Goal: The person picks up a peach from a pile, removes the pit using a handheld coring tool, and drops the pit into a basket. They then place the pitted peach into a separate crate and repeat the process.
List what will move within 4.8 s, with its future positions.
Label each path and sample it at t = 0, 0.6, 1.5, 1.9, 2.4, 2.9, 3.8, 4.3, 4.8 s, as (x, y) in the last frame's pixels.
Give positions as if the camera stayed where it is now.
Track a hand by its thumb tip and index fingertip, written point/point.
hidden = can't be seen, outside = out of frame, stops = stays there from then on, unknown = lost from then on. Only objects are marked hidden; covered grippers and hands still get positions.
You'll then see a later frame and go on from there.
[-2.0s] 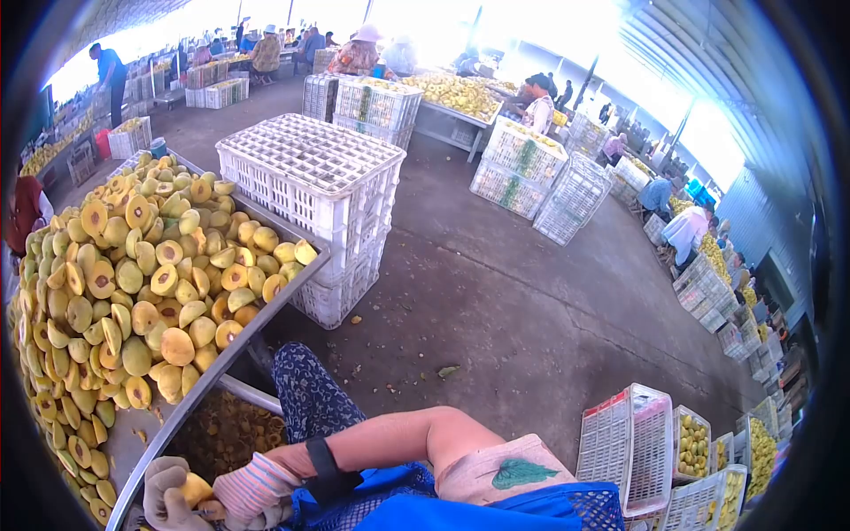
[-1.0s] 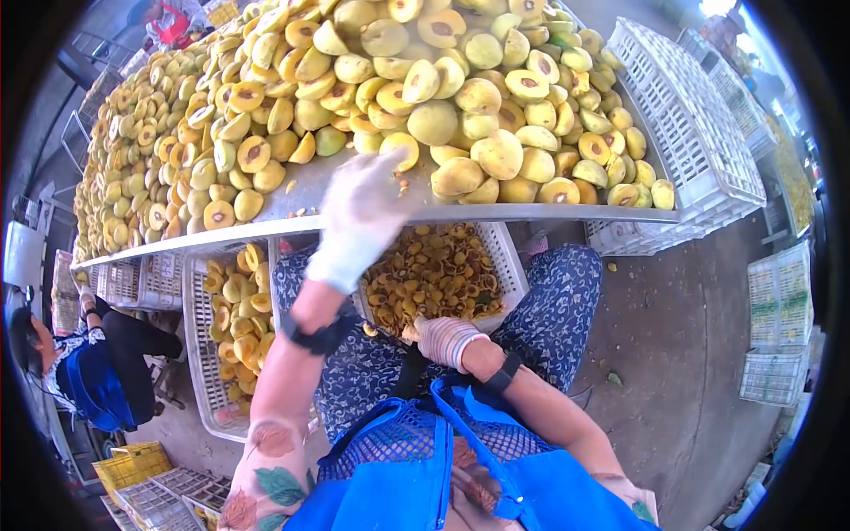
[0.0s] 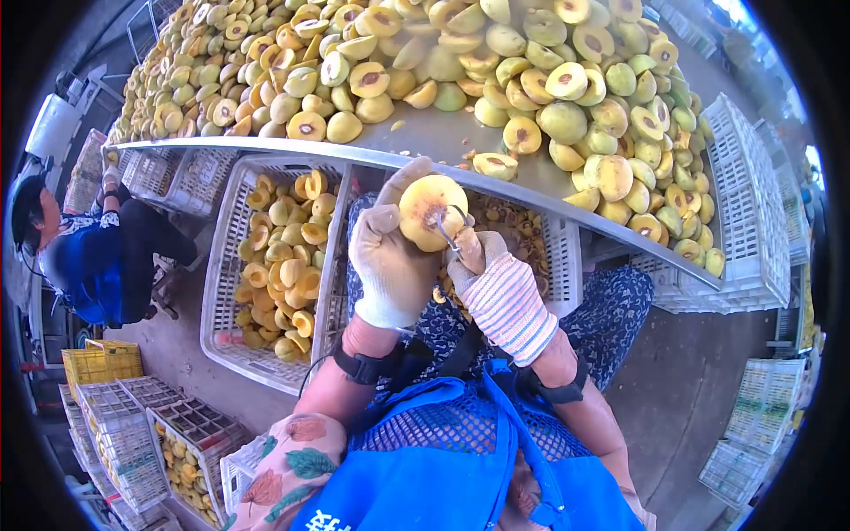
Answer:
wooden-handled metal loop coring tool: (462, 242) (464, 269) (458, 286) (493, 259) (473, 298) (519, 248) (486, 261) (507, 286) (511, 269)
yellow peach half: (432, 212) (463, 238) (473, 252) (399, 218) hidden hidden hidden hidden hidden
yellow peach half: (495, 166) (495, 166) (495, 166) (495, 166) (501, 163) (497, 154) (479, 237) (520, 252) (333, 216)
peach pit with yellow flesh: (433, 216) (454, 251) (456, 264) (488, 245) hidden hidden hidden hidden hidden
peach pit with yellow flesh: hidden hidden hidden hidden hidden (502, 152) (488, 247) (498, 253) (504, 257)
left hand: (376, 186)/(423, 164) (416, 205)/(456, 200) (427, 200)/(476, 216) (349, 187)/(389, 186) (500, 162)/(474, 157) (496, 145)/(511, 139) (445, 196)/(495, 195) (530, 224)/(532, 225) (312, 180)/(320, 175)
right hand: (456, 267)/(457, 248) (462, 292)/(464, 263) (467, 317)/(464, 318) (494, 279)/(497, 283) (484, 313)/(487, 307) (507, 278)/(500, 268) (480, 293)/(486, 270) (487, 318)/(485, 316) (508, 285)/(508, 272)

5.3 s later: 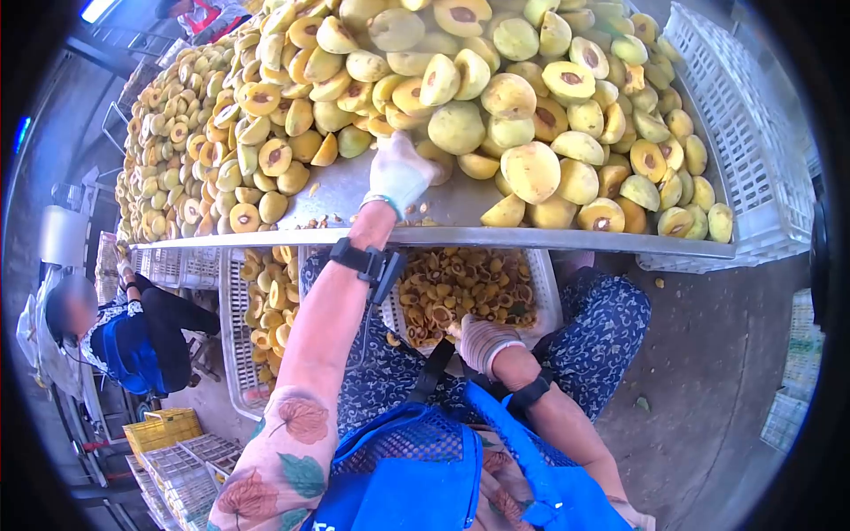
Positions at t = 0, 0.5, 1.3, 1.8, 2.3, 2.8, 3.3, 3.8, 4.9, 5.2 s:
wooden-handled metal loop coring tool: (454, 331) (418, 303) (373, 327) (384, 342) (360, 351) (335, 359) (338, 371) (337, 371) (438, 332) (454, 330)
yellow peach half: (433, 162) (346, 267) (323, 334) (337, 327) (289, 349) (291, 350) (286, 370) (295, 371) hidden hidden
left hand: (433, 168)/(411, 149) (306, 260)/(342, 233) (272, 324)/(309, 298) (313, 309)/(328, 301) (278, 339)/(275, 332) (241, 341)/(271, 321) (249, 363)/(268, 347) (277, 371)/(291, 363) (388, 177)/(359, 159) (445, 120)/(435, 123)
right hand: (455, 335)/(462, 326) (408, 335)/(404, 315) (363, 365)/(379, 357) (372, 360)/(370, 342) (357, 370)/(350, 354) (340, 383)/(338, 359) (331, 392)/(324, 362) (344, 404)/(345, 392) (449, 351)/(447, 333) (455, 350)/(452, 334)

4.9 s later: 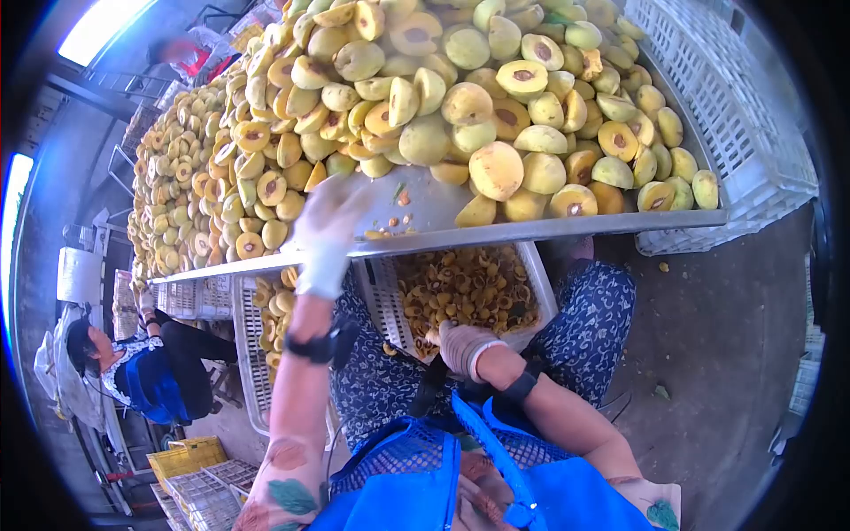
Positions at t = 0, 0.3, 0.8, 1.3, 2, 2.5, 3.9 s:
wooden-handled metal loop coring tool: (434, 337) (447, 333) (357, 328) (318, 340) (352, 330) (369, 326) (383, 393)
greenish-yellow peach half: (424, 139) (413, 142) (293, 311) (286, 340) (314, 324) (338, 314) (317, 383)
left hand: (362, 194)/(337, 181) (406, 136)/(402, 141) (259, 301)/(300, 283) (250, 329)/(273, 307) (267, 305)/(308, 289) (314, 302)/(324, 291) (330, 402)/(320, 385)
right hand: (445, 354)/(443, 337) (449, 351)/(447, 337) (354, 353)/(356, 338) (322, 354)/(318, 337) (348, 353)/(351, 338) (366, 345)/(362, 328) (375, 414)/(378, 410)

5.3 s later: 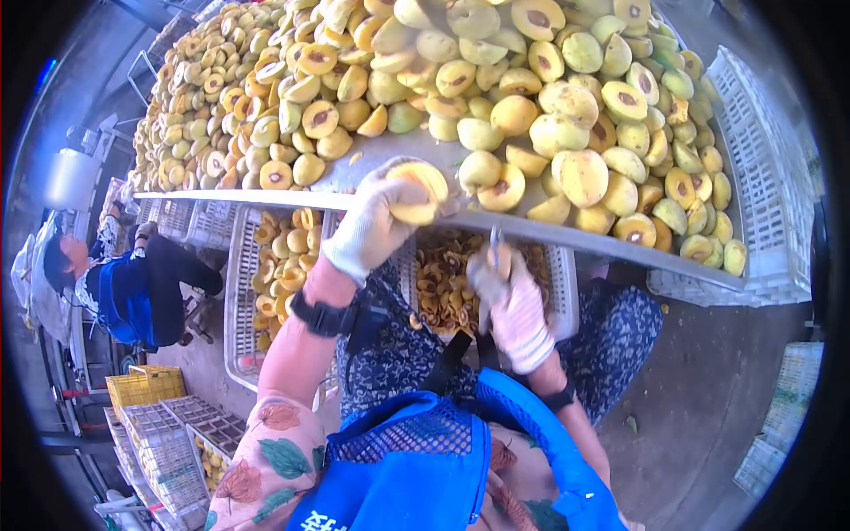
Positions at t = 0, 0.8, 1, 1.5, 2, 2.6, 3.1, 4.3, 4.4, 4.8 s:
wooden-handled metal loop coring tool: (498, 254) (399, 306) (396, 304) (427, 324) (456, 294) (474, 308) (418, 284) (468, 275) (472, 278) (404, 279)
yellow peach half: (416, 192) (347, 298) (354, 294) (387, 305) (280, 287) hidden hidden hidden hidden hidden
yellow peach half: (479, 171) (479, 171) (479, 171) (479, 171) (479, 171) (464, 162) (389, 259) (392, 276) (390, 273) (375, 295)
peach pit with yellow flesh: hidden (355, 303) (361, 301) (412, 291) (443, 284) hidden hidden hidden hidden hidden
peach pit with yellow flesh: hidden hidden hidden hidden hidden (472, 162) (387, 268) (393, 282) (391, 280) (383, 280)
left hand: (426, 201)/(441, 173) (305, 275)/(345, 253) (311, 275)/(352, 250) (371, 273)/(391, 275) (267, 271)/(270, 257) (454, 143)/(473, 145) (335, 247)/(374, 211) (343, 255)/(398, 244) (337, 256)/(393, 242) (355, 325)/(370, 266)
right hand: (468, 278)/(478, 262) (392, 327)/(412, 313) (397, 333)/(416, 313) (409, 352)/(412, 346) (453, 304)/(464, 303) (471, 313)/(483, 314) (412, 308)/(425, 293) (444, 306)/(444, 280) (456, 307)/(453, 283) (353, 291)/(384, 263)

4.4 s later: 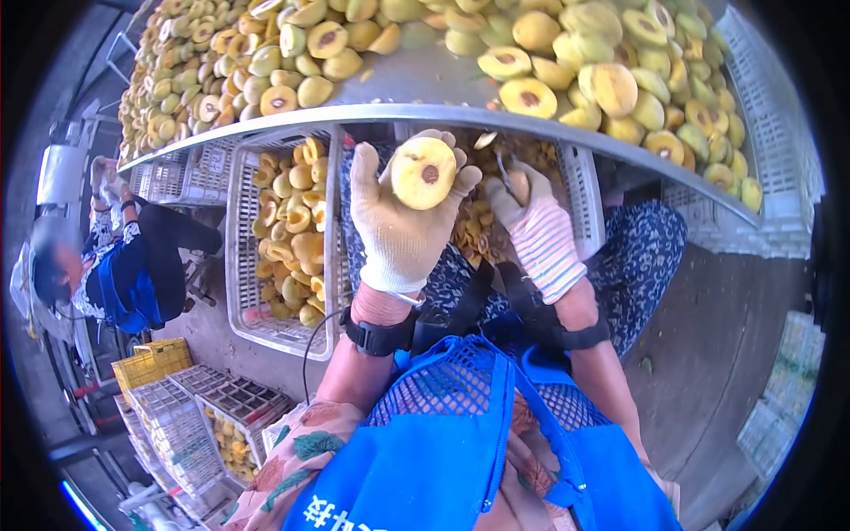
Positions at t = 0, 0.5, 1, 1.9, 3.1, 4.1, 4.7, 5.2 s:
wooden-handled metal loop coring tool: (513, 179) (459, 154) (509, 179) (432, 214) (434, 231) (434, 256) (409, 247) (453, 213)
yellow peach half: (424, 173) (415, 186) (410, 164) (402, 185) (460, 224) (389, 231) (398, 207) (289, 207)
peach pit with yellow flesh: (430, 174) (422, 171) (413, 167) (396, 196) hidden hidden hidden (438, 200)
left hand: (367, 147)/(431, 131) (404, 206)/(416, 143) (346, 148)/(395, 110) (357, 162)/(391, 151) (469, 203)/(477, 194) (360, 212)/(389, 211) (337, 175)/(403, 180) (267, 174)/(283, 174)
right hand: (496, 212)/(493, 185) (399, 166)/(428, 145) (492, 211)/(485, 187) (425, 250)/(441, 248) (426, 248)/(430, 264) (419, 300)/(412, 287) (404, 278)/(402, 260) (462, 229)/(464, 231)

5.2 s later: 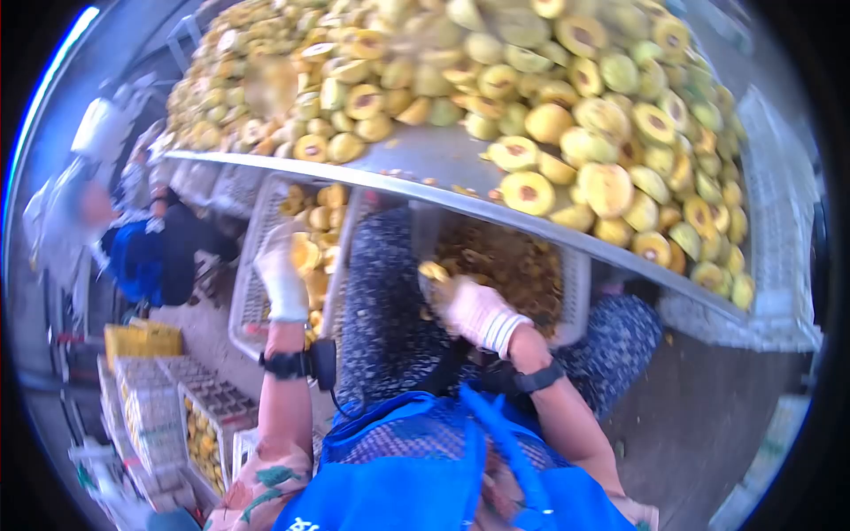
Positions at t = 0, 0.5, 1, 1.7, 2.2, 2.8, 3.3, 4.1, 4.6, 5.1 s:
wooden-handled metal loop coring tool: (442, 285) hidden hidden (352, 259) (377, 263) (390, 279) (355, 302) (447, 303) (481, 302) (372, 262)
yellow peach half: (514, 153) (477, 140) (424, 124) (310, 248) (347, 249) (353, 249) (341, 251) hidden hidden hidden
yellow peach half: (527, 192) (527, 192) (527, 192) (527, 192) (527, 192) (527, 192) (527, 192) (527, 192) (507, 160) (318, 245)
left hand: (289, 223)/(302, 223) (518, 148)/(502, 153) (400, 119)/(412, 115) (271, 236)/(303, 207) (302, 215)/(343, 209) (338, 231)/(351, 226) (338, 244)/(353, 237) (397, 197)/(381, 178) (502, 165)/(498, 139) (284, 236)/(317, 205)
right hand: (446, 302)/(450, 302) (493, 344)/(499, 331) (468, 322)/(466, 293) (355, 280)/(361, 267) (382, 287)/(400, 280) (367, 289)/(386, 282) (349, 324)/(357, 323) (472, 319)/(478, 320) (469, 311)/(473, 306) (369, 288)/(368, 272)

